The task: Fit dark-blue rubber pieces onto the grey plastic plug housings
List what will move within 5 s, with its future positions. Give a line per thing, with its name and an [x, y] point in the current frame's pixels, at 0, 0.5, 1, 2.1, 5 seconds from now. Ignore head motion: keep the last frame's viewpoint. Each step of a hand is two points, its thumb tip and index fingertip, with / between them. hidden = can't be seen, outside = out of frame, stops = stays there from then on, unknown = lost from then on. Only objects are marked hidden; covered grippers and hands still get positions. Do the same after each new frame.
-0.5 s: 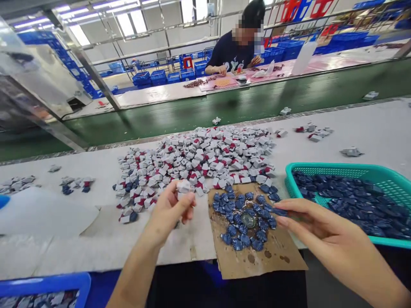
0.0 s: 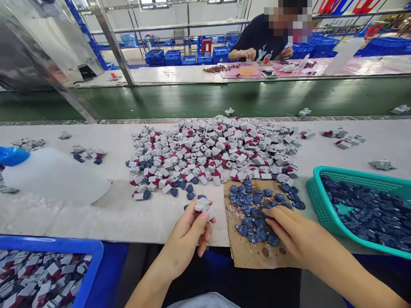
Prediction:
grey plastic plug housing: [204, 206] [211, 216] [224, 218] [238, 235] [148, 111]
dark-blue rubber piece: [268, 210] [266, 210] [265, 216] [250, 232] hidden
left hand: [212, 210]/[213, 206] [218, 224]/[211, 217] [231, 226]/[224, 218] [247, 243]/[237, 234] [152, 115]/[148, 107]
right hand: [273, 219]/[265, 217] [271, 217]/[263, 220] [269, 217]/[264, 218] [252, 231]/[250, 242] unknown

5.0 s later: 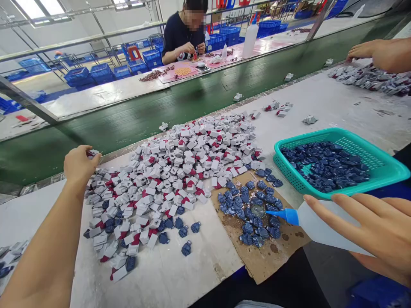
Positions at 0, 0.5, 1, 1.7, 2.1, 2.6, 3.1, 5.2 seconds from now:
grey plastic plug housing: [93, 153] [77, 162] [49, 204] [35, 226] [28, 232] [29, 230] [38, 226] [41, 224]
grey plastic plug housing: [164, 127] [164, 127] [164, 127] [164, 127] [136, 148] hidden hidden [161, 137]
left hand: [100, 157]/[90, 148] [87, 166]/[80, 160] [55, 196]/[56, 196] [34, 218]/[40, 216] [28, 223]/[36, 223] [27, 216]/[35, 218] [40, 213]/[38, 216] [40, 212]/[45, 215]

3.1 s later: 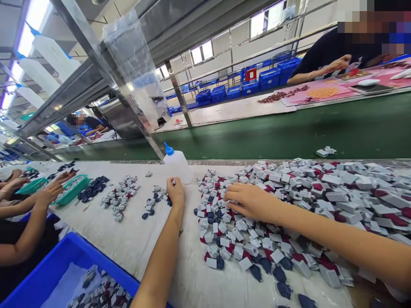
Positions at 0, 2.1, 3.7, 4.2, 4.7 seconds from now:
grey plastic plug housing: [173, 182] [175, 182] hidden hidden outside
grey plastic plug housing: hidden [259, 155] [310, 158] hidden hidden
right hand: [228, 206]/[227, 205] [256, 152]/[259, 148] [340, 156]/[341, 154] unknown

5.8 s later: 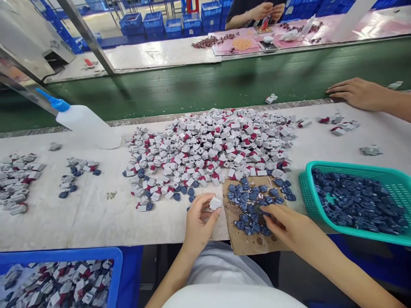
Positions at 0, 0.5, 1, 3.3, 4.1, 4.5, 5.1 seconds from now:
grey plastic plug housing: [215, 204] [214, 205] [221, 221] [217, 89] [216, 209] [219, 214] [219, 213]
dark-blue rubber piece: [264, 211] [261, 214] [241, 221] hidden hidden hidden hidden
dark-blue rubber piece: hidden hidden hidden hidden [273, 203] [267, 207] [261, 212]
left hand: [219, 209]/[215, 198] [221, 211]/[215, 201] [233, 231]/[219, 216] [226, 87]/[221, 87] [223, 208]/[222, 207] [227, 215]/[225, 211] [225, 215]/[226, 211]
right hand: [268, 216]/[262, 216] [266, 216]/[262, 216] [245, 226]/[241, 218] unknown

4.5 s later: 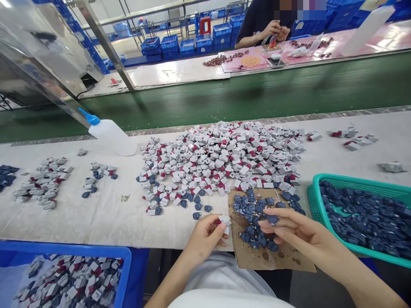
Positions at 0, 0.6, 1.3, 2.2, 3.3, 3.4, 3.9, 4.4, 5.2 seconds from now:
grey plastic plug housing: [224, 222] [224, 221] [229, 230] [233, 240] [230, 239] [233, 241] [227, 236] [221, 231] [227, 257]
dark-blue rubber piece: [272, 219] [267, 225] [264, 222] [247, 243] [246, 250] [246, 251] [236, 238] [227, 227] [250, 266]
left hand: [232, 224]/[230, 221] [230, 224]/[231, 221] [232, 239]/[229, 224] [240, 254]/[231, 237] [236, 253]/[234, 242] [240, 250]/[238, 244] [242, 230]/[238, 245] [219, 211]/[230, 232] [213, 238]/[217, 249]
right hand: [276, 225]/[265, 214] [269, 227]/[273, 232] [266, 227]/[266, 225] [251, 247]/[253, 254] [244, 203]/[229, 213] [233, 204]/[217, 220] [242, 206]/[226, 230] [235, 215]/[233, 216] [261, 257]/[262, 263]

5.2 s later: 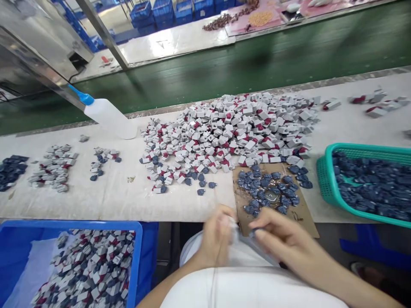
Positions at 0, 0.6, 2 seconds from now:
grey plastic plug housing: [231, 225] [212, 200] [233, 218]
dark-blue rubber piece: [253, 233] hidden [244, 220]
left hand: [217, 209]/[221, 220] [223, 201]/[216, 200] [244, 229]/[239, 221]

